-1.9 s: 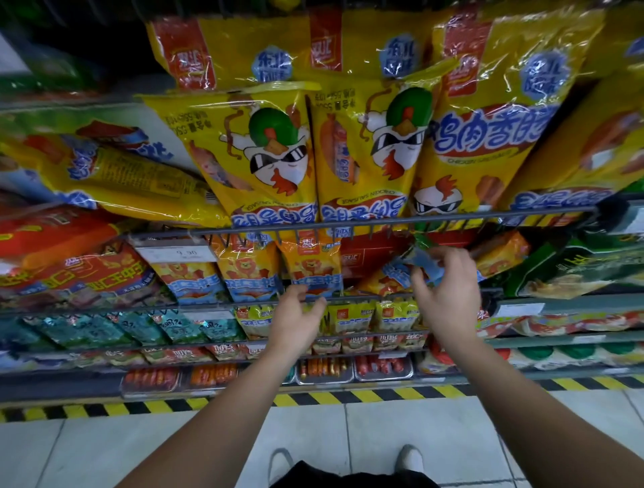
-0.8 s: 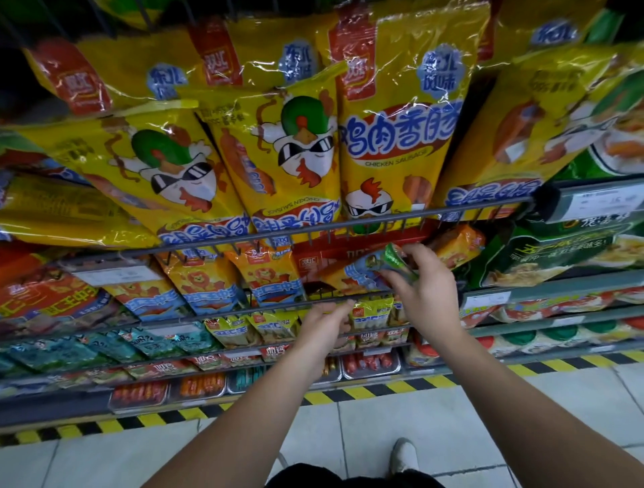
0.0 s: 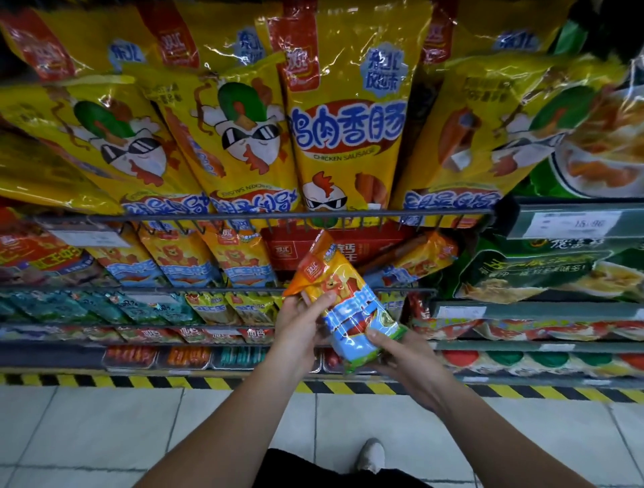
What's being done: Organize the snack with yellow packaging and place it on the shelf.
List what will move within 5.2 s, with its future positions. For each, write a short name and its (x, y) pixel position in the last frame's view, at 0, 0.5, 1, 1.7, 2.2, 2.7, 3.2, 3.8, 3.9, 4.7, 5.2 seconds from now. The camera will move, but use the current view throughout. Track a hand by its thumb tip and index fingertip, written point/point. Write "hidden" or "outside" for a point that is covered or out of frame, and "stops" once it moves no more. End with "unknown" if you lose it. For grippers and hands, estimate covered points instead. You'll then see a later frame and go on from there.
orange and blue sausage pack: (344, 300) (346, 322) (336, 313) (324, 258) (318, 257) (312, 254) (299, 257) stops
orange and blue sausage pack: (415, 262) (415, 262) (415, 262) (415, 262) (415, 262) (415, 262) (415, 262) (386, 271) (386, 271) (378, 280) (372, 288)
left hand: (336, 293)/(326, 288) (346, 311)/(334, 294) (327, 311)/(319, 290) (310, 269)/(298, 240) (308, 270)/(296, 245) (302, 254)/(292, 244) (288, 261)/(290, 264) (287, 271)/(292, 288) (289, 276)/(295, 294) (322, 314)/(316, 310) (368, 307)/(353, 273)
right hand: (366, 332)/(361, 327) (350, 294)/(350, 278) (334, 280)/(340, 272) (315, 256)/(333, 237) (315, 260)/(335, 247) (314, 260)/(329, 248) (305, 271)/(322, 249) (396, 261)/(389, 241) (395, 261)/(388, 243) (403, 297)/(403, 265) (383, 306)/(390, 289)

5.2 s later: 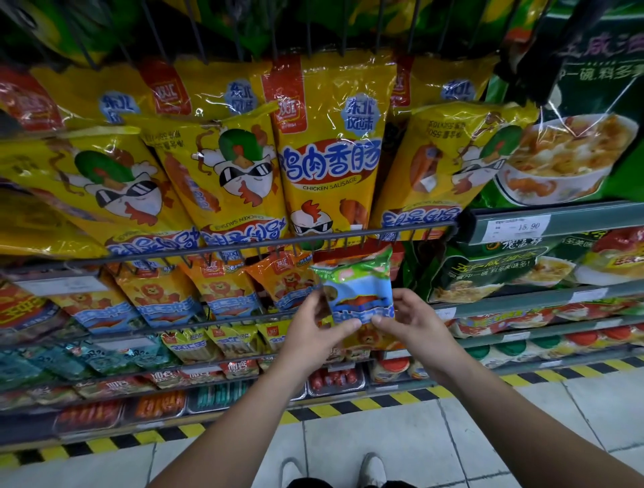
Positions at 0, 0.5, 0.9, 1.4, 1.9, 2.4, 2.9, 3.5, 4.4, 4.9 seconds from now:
orange and blue sausage pack: (360, 302) (368, 300) (378, 310) (378, 333) (384, 338) (380, 328) (388, 297) (373, 270) (383, 268) (391, 269)
left hand: (359, 320)/(340, 290) (361, 307)/(346, 286) (366, 313)/(356, 289) (364, 335)/(359, 297) (383, 330)/(375, 298) (372, 348)/(355, 330) (378, 309)/(363, 287) (369, 281)/(358, 276) (371, 280)/(350, 271) (398, 238)/(389, 217)
right hand: (372, 317)/(376, 301) (377, 311)/(376, 296) (379, 319)/(380, 303) (373, 328)/(372, 277) (378, 350)/(382, 330) (390, 357)/(386, 338) (378, 320)/(378, 299) (381, 287)/(383, 271) (401, 282)/(407, 265) (493, 187)/(493, 165)

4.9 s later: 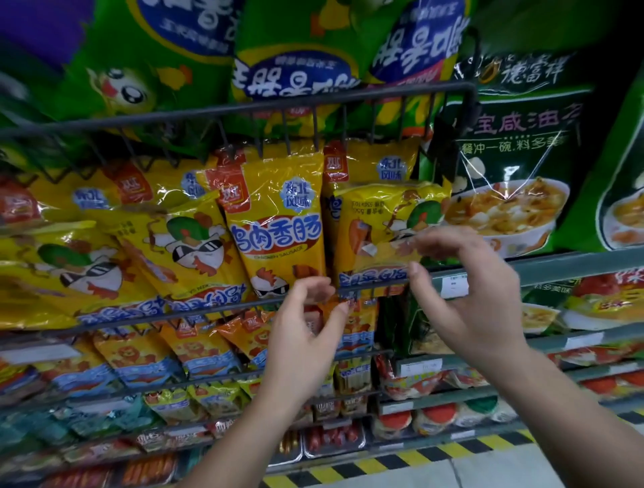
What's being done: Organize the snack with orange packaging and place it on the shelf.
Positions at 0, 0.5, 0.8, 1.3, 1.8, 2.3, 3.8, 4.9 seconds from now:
yellow chicken sausage bag: (384, 233) (376, 236) (378, 236) (408, 213) (504, 195) (443, 235) (376, 216) (374, 220)
left hand: (343, 302)/(334, 282) (342, 251)/(326, 228) (336, 258)/(327, 237) (347, 267)/(328, 240) (415, 279)/(395, 251) (435, 236)/(406, 205) (387, 217)/(364, 180) (378, 200)/(353, 151)
right hand: (412, 259)/(414, 237) (360, 234)/(351, 152) (361, 232)/(359, 174) (404, 201)/(436, 137) (582, 145)/(603, 137) (549, 235)/(518, 238) (391, 255)/(409, 236) (389, 226)/(413, 205)

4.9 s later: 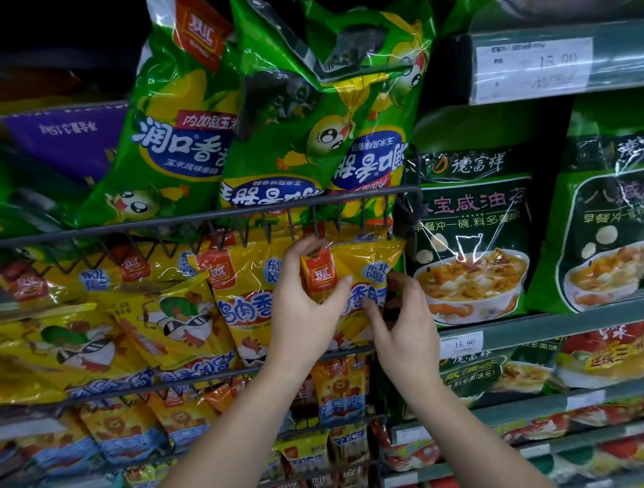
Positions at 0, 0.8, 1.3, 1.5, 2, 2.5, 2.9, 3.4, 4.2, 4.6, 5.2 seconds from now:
yellow chicken sausage bag: (176, 334) (176, 334) (176, 334) (176, 334) (139, 343) (153, 337) (146, 341) (98, 351) (184, 368) (149, 372) (114, 404)
left hand: (350, 276)/(325, 237) (286, 329)/(265, 302) (197, 351)/(169, 328) (142, 362)/(110, 338) (75, 386)/(49, 357) (72, 392)/(60, 365) (91, 384)/(74, 360) (97, 385)/(86, 354) (114, 394)/(117, 358) (87, 378)/(69, 349) (91, 383)/(80, 338)
right hand: (365, 295)/(387, 274) (368, 327)/(395, 315) (284, 359)/(305, 350) (219, 356)/(234, 343) (121, 334)/(145, 284) (127, 332)/(146, 282) (122, 337)/(127, 287) (83, 343)/(115, 300) (229, 390)/(253, 367) (210, 420)/(232, 399) (67, 407)/(174, 299)

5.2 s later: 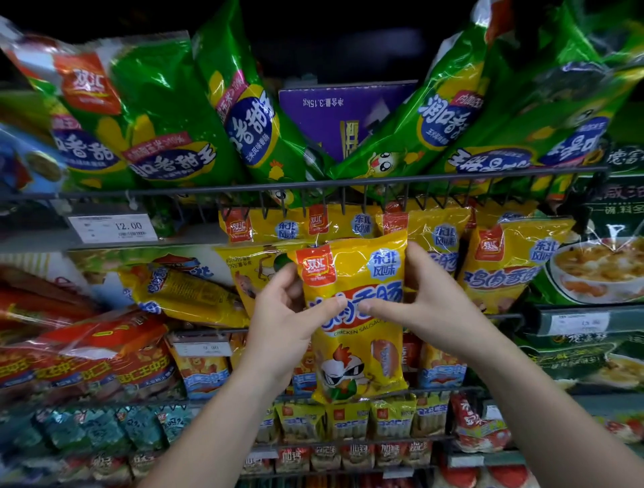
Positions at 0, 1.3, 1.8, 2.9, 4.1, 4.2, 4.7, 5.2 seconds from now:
yellow chicken sausage bag: (354, 317) (352, 272) (352, 270) (352, 261) stops
yellow chicken sausage bag: (257, 277) (257, 277) (257, 277) (257, 277) (268, 280) (266, 278) (260, 265) (289, 291)
left hand: (344, 297)/(328, 264) (339, 261)/(324, 230) (340, 253)/(328, 232) (277, 289)/(223, 268) (269, 304)/(253, 276) (268, 301)/(251, 275) (269, 284)/(245, 245) (290, 308)/(288, 255)
right hand: (353, 306)/(380, 246) (349, 276)/(387, 236) (365, 277)/(361, 248) (368, 286)/(364, 261) (306, 294)/(316, 273) (306, 294)/(319, 277) (283, 279)/(325, 200) (291, 315)/(305, 272)

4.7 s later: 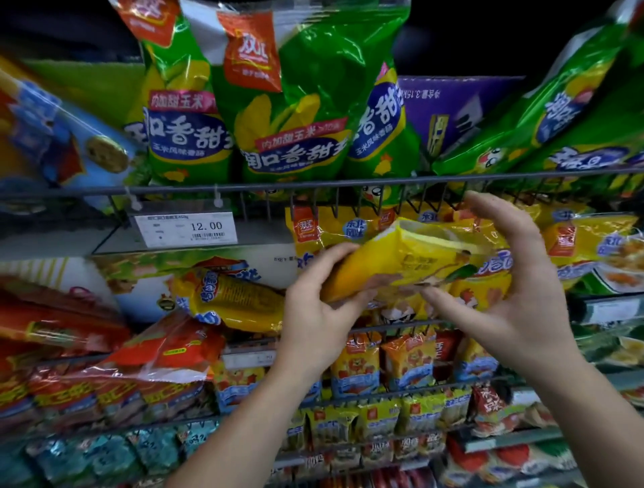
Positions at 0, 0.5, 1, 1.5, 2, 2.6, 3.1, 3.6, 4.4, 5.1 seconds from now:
yellow chicken sausage bag: (397, 267) (462, 297) (521, 296) (494, 282) (477, 306) (476, 294) (422, 264) (368, 262) stops
left hand: (375, 287)/(360, 245) (403, 311)/(401, 255) (419, 290)/(399, 257) (402, 305)/(374, 301) (437, 324)/(387, 287) (419, 307)/(388, 265) (381, 283)/(358, 234) (345, 277)/(331, 243) (351, 287)/(329, 258) (344, 281)/(319, 272)
right hand: (429, 282)/(468, 197) (434, 320)/(443, 273) (462, 299)/(463, 284) (476, 298)/(459, 281) (470, 324)/(439, 313) (463, 351)/(448, 316) (400, 320)/(406, 284) (365, 302)/(376, 273) (372, 307)/(385, 268) (371, 307)/(371, 260)

